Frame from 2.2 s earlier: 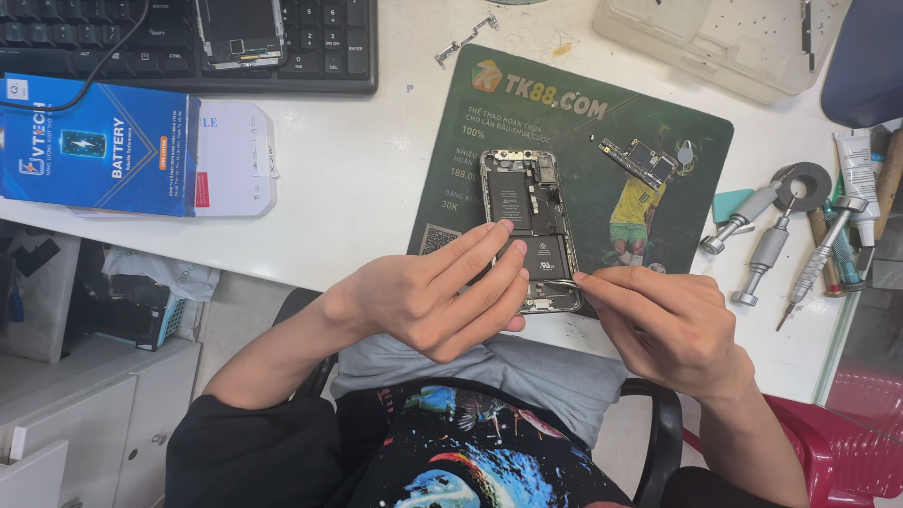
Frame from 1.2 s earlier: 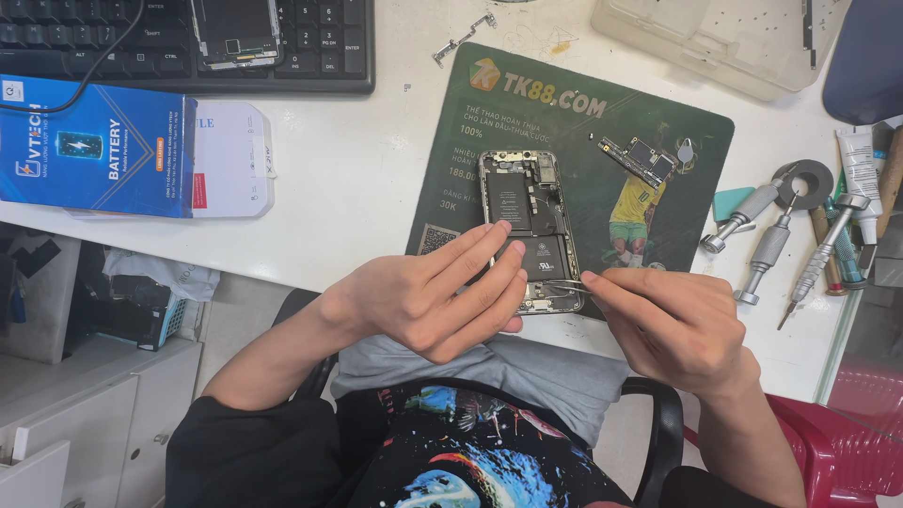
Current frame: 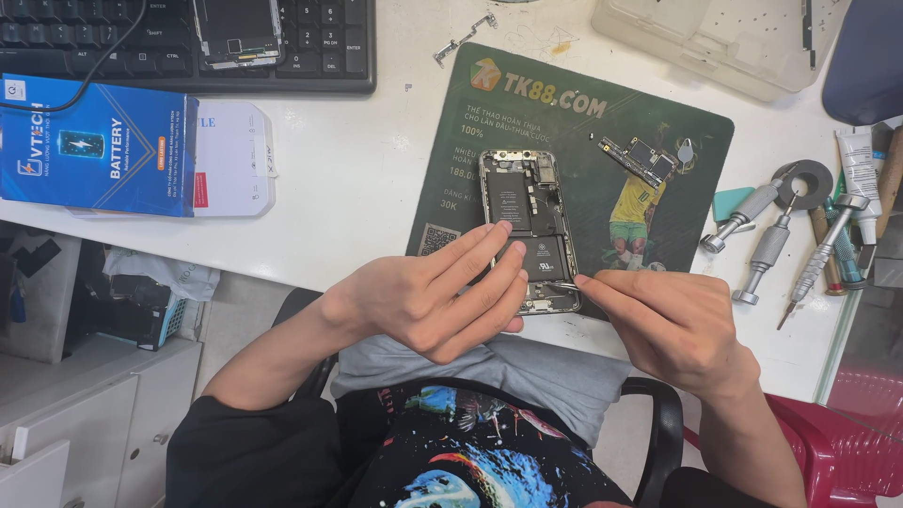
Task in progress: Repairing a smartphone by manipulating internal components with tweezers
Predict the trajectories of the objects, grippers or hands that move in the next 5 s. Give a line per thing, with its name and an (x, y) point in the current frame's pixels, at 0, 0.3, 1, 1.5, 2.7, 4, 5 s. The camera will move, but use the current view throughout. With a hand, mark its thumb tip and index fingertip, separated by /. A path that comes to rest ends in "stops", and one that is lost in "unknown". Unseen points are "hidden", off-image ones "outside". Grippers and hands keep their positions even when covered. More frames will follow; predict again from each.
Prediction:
opened smartphone chassis with battery: (529, 231) (531, 232) (531, 226) (529, 208) stops
curved metal tweezers: (573, 288) (574, 288) (604, 261) (605, 244) (611, 257) (604, 253) (584, 235)
left hand: (526, 328)/(520, 275) (528, 329)/(521, 276) (524, 315)/(515, 265) (523, 297)/(512, 252) (528, 297)/(513, 250) (527, 301)/(515, 249) (532, 298)/(521, 252)
right hand: (609, 293)/(583, 282) (612, 289)/(585, 283) (620, 270)/(611, 255) (607, 256)/(613, 245) (568, 255)/(578, 247) (576, 268)/(552, 255) (563, 265)/(567, 266)

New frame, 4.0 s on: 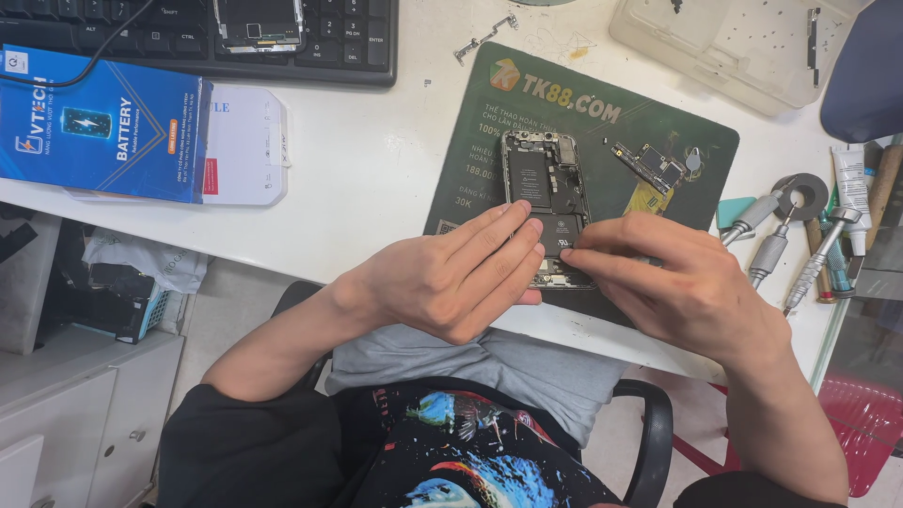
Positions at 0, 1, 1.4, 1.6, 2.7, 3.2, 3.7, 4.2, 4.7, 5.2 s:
curved metal tweezers: (621, 254) (600, 235) (629, 244) (640, 247) (584, 259) (583, 256) stops
left hand: (547, 298)/(536, 247) (549, 296)/(539, 250) (544, 289)/(537, 248) (530, 282)/(528, 246) stops
right hand: (592, 267)/(570, 254) (579, 264)/(582, 265) (571, 257)/(581, 251) (605, 245)/(615, 230) (599, 272)/(593, 257) (607, 265)/(590, 256) (602, 271)/(589, 259) (601, 269)/(588, 257) (598, 268)/(586, 254) (617, 264)/(590, 258)

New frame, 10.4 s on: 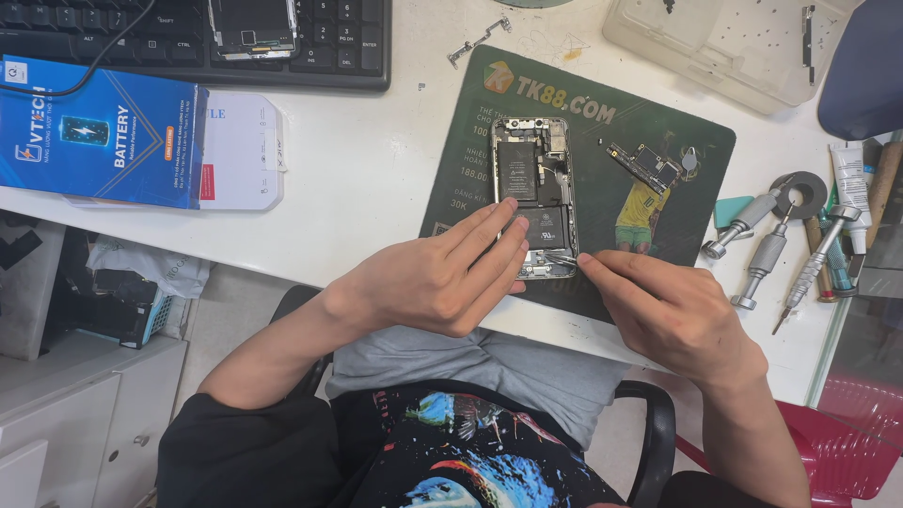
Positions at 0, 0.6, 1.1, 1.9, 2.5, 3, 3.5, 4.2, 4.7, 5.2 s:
right hand: (618, 271)/(588, 264) (612, 269)/(590, 261) (615, 267)/(588, 259) (607, 267)/(590, 258) (604, 268)/(587, 261) (610, 267)/(586, 257) (597, 269)/(590, 256) (607, 266)/(586, 258) stops

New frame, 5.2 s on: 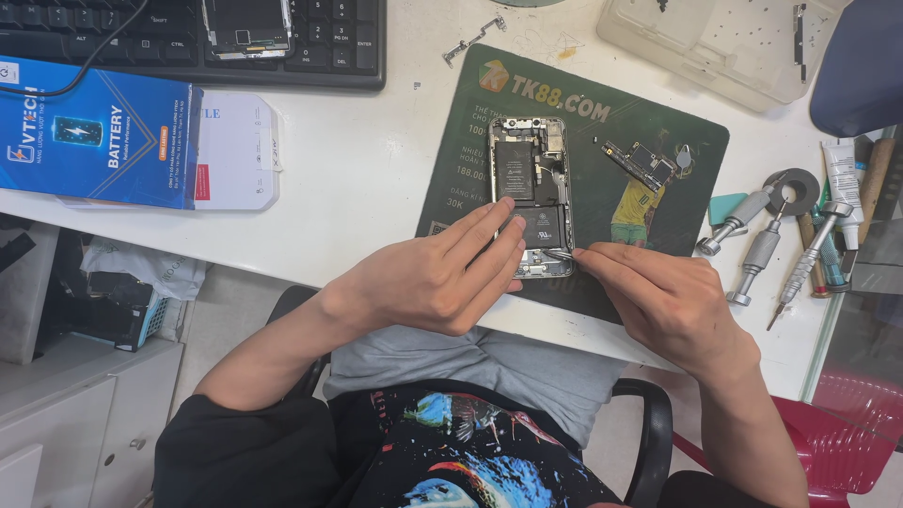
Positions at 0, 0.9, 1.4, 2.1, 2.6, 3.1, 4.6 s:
curved metal tweezers: (570, 257) (573, 256) (575, 256) (576, 256) (572, 255) (608, 243) hidden
right hand: (606, 265)/(582, 256) (598, 265)/(584, 253) (597, 264)/(585, 253) (597, 264)/(587, 256) (599, 265)/(583, 256) (622, 260)/(616, 241) (558, 232)/(582, 247)

